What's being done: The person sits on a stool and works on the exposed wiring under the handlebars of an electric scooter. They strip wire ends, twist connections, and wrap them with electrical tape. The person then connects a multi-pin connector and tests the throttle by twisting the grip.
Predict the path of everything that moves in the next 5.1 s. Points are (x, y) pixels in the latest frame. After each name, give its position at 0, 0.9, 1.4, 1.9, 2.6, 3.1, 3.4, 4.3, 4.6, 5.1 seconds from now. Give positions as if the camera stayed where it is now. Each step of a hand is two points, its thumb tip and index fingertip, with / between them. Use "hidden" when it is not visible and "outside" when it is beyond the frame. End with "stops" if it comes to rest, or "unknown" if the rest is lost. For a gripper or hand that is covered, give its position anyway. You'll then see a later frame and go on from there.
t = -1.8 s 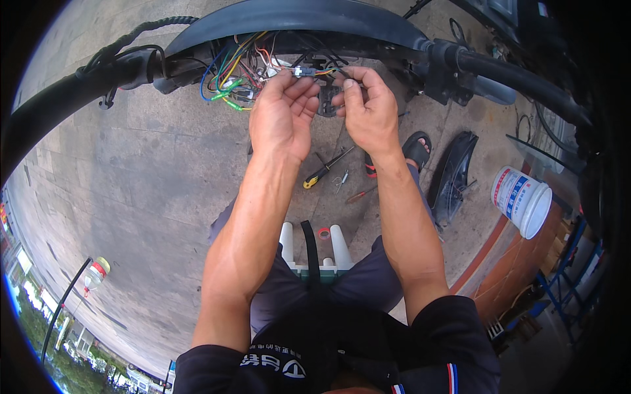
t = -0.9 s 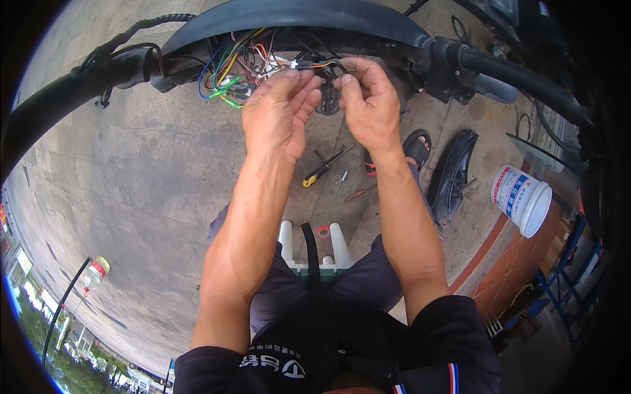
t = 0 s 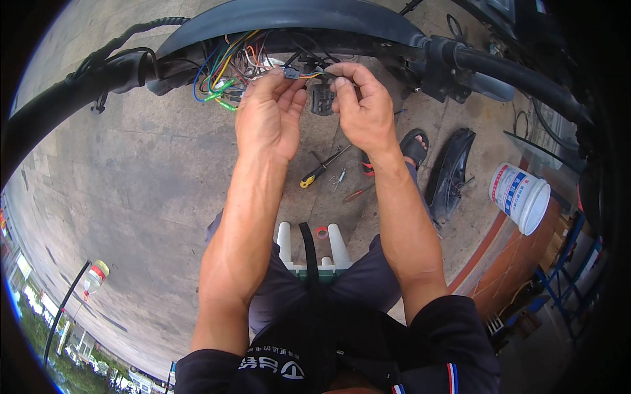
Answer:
grey multi-pin connector with coloured wires and black cable: (292, 73) (286, 74) (279, 78) (282, 76) (285, 75) (289, 73) (288, 75) (263, 91) (242, 97) (237, 96)
left hand: (274, 68)/(279, 69) (271, 71)/(272, 71) (261, 79)/(268, 69) (264, 72)/(267, 71) (264, 73)/(271, 71) (271, 78)/(275, 75) (270, 77)/(273, 75) (249, 78)/(257, 77) (233, 84)/(241, 80) (226, 84)/(234, 81)
right hand: (339, 81)/(330, 71) (323, 89)/(320, 77) (320, 91)/(316, 82) (323, 84)/(321, 74) (324, 86)/(321, 79) (326, 82)/(325, 76) (325, 86)/(324, 82) (325, 72)/(320, 57) (265, 61)/(262, 48) (238, 54)/(231, 42)

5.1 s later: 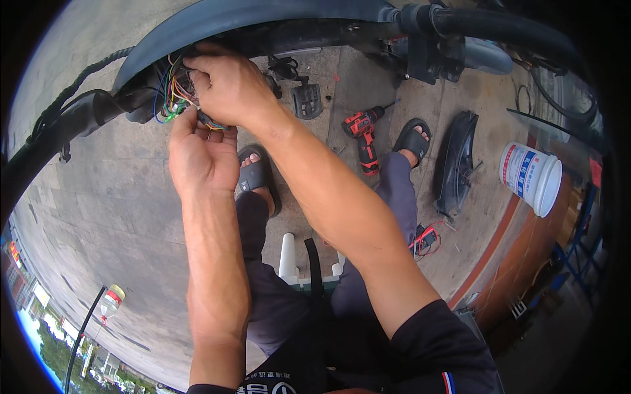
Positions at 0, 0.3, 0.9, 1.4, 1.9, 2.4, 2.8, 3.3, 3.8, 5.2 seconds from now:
grey multi-pin connector with coloured wires and black cable: (202, 116) (200, 112) (190, 121) hidden hidden hidden hidden hidden hidden hidden
left hand: (188, 107)/(198, 101) (187, 107)/(196, 105) (160, 102)/(166, 104) (207, 27)/(196, 29) (135, 58)/(130, 55) (151, 38)/(121, 46) (154, 41)/(128, 40) (151, 38)/(138, 53) (133, 50)/(133, 43) (196, 28)/(183, 20)
right hand: (194, 73)/(187, 62) (227, 48)/(219, 43) (214, 92)/(212, 71) (337, 225)/(333, 200) (387, 260)/(378, 251) (383, 274)/(373, 263) (375, 272)/(365, 263) (368, 268)/(357, 260) (362, 267)/(352, 260) (356, 224)/(358, 206)

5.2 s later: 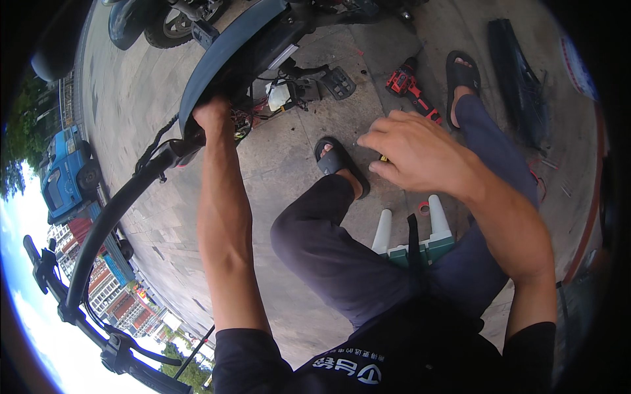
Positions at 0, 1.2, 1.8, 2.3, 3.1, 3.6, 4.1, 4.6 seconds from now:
left hand: (216, 78)/(207, 77) (217, 79)/(216, 75) (222, 81)/(211, 76) (228, 89)/(229, 86) (245, 109)/(246, 105) (249, 110)/(251, 104) (251, 122)/(264, 116) (247, 113)/(251, 109)
right hand: (378, 166)/(375, 149) (333, 4)/(333, 15) (336, 3)/(334, 9) (335, 6)/(331, 10) (262, 102)/(259, 100) (267, 112)/(264, 107) (288, 81)/(285, 78) (292, 80)/(288, 73)

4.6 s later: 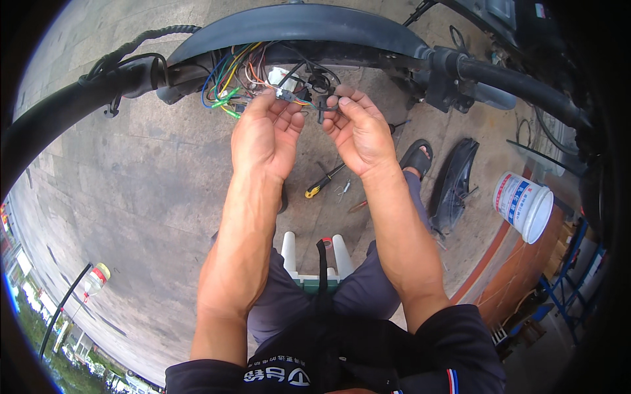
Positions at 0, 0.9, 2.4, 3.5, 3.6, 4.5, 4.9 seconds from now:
grey multi-pin connector with coloured wires and black cable: (286, 96) (259, 89) (244, 79) (238, 69) (238, 69) (230, 68) (238, 66)
left hand: (269, 91)/(274, 90) (245, 87)/(261, 82) (228, 94)/(248, 81) (230, 82)/(248, 71) (229, 80)/(246, 72) (223, 81)/(240, 70) (235, 74)/(245, 68)
right hand: (343, 99)/(339, 87) (362, 80)/(356, 75) (401, 54)/(400, 62) (387, 52)/(386, 56) (387, 54)/(387, 57) (381, 49)/(385, 54) (383, 48)/(383, 55)

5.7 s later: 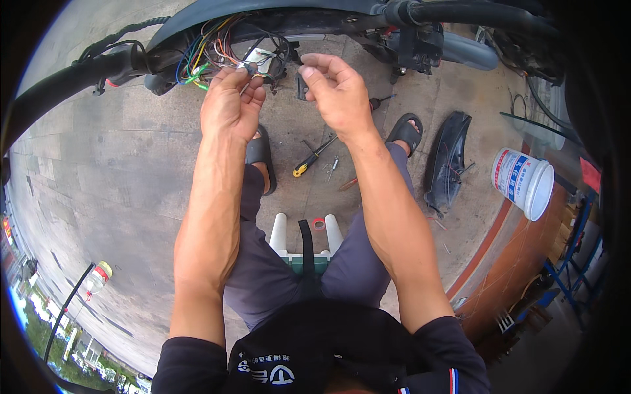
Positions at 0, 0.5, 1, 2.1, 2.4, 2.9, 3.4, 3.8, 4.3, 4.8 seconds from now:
grey multi-pin connector with coloured wires and black cable: (248, 69) (251, 67) (255, 61) stops
left hand: (242, 70)/(238, 67) (248, 67)/(242, 65) (247, 62)/(241, 58) (245, 61)/(241, 59) (245, 62)/(242, 60) (243, 60)/(241, 58) (243, 58)/(238, 59) (243, 60)/(238, 58) (241, 61)/(239, 60) (234, 60)/(241, 59)
right hand: (305, 70)/(305, 55) (274, 80)/(277, 66) (280, 74)/(281, 68) (282, 70)/(281, 65) (282, 70)/(280, 66) (282, 70)/(280, 64) (278, 67)/(276, 60) stops

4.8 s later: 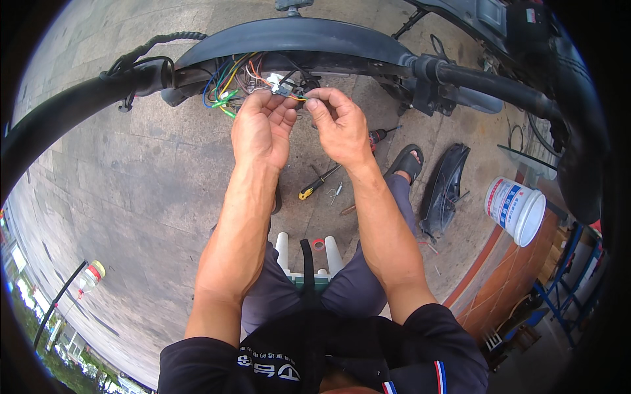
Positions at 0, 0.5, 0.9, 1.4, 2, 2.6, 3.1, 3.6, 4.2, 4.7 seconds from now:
left hand: (263, 91)/(270, 90) (259, 91)/(267, 89) (255, 91)/(265, 91) (259, 88)/(265, 90) (262, 87)/(264, 88) (280, 93)/(266, 85) (283, 95)/(265, 84) (276, 93)/(268, 88) (214, 185)/(217, 169) unknown
right hand: (309, 102)/(307, 97) (307, 103)/(305, 98) (305, 107)/(302, 100) (302, 108)/(302, 98) (303, 107)/(303, 97) (305, 107)/(305, 95) (304, 107)/(304, 97) (303, 105)/(302, 95) (300, 89)/(297, 81) (289, 92)/(287, 83)

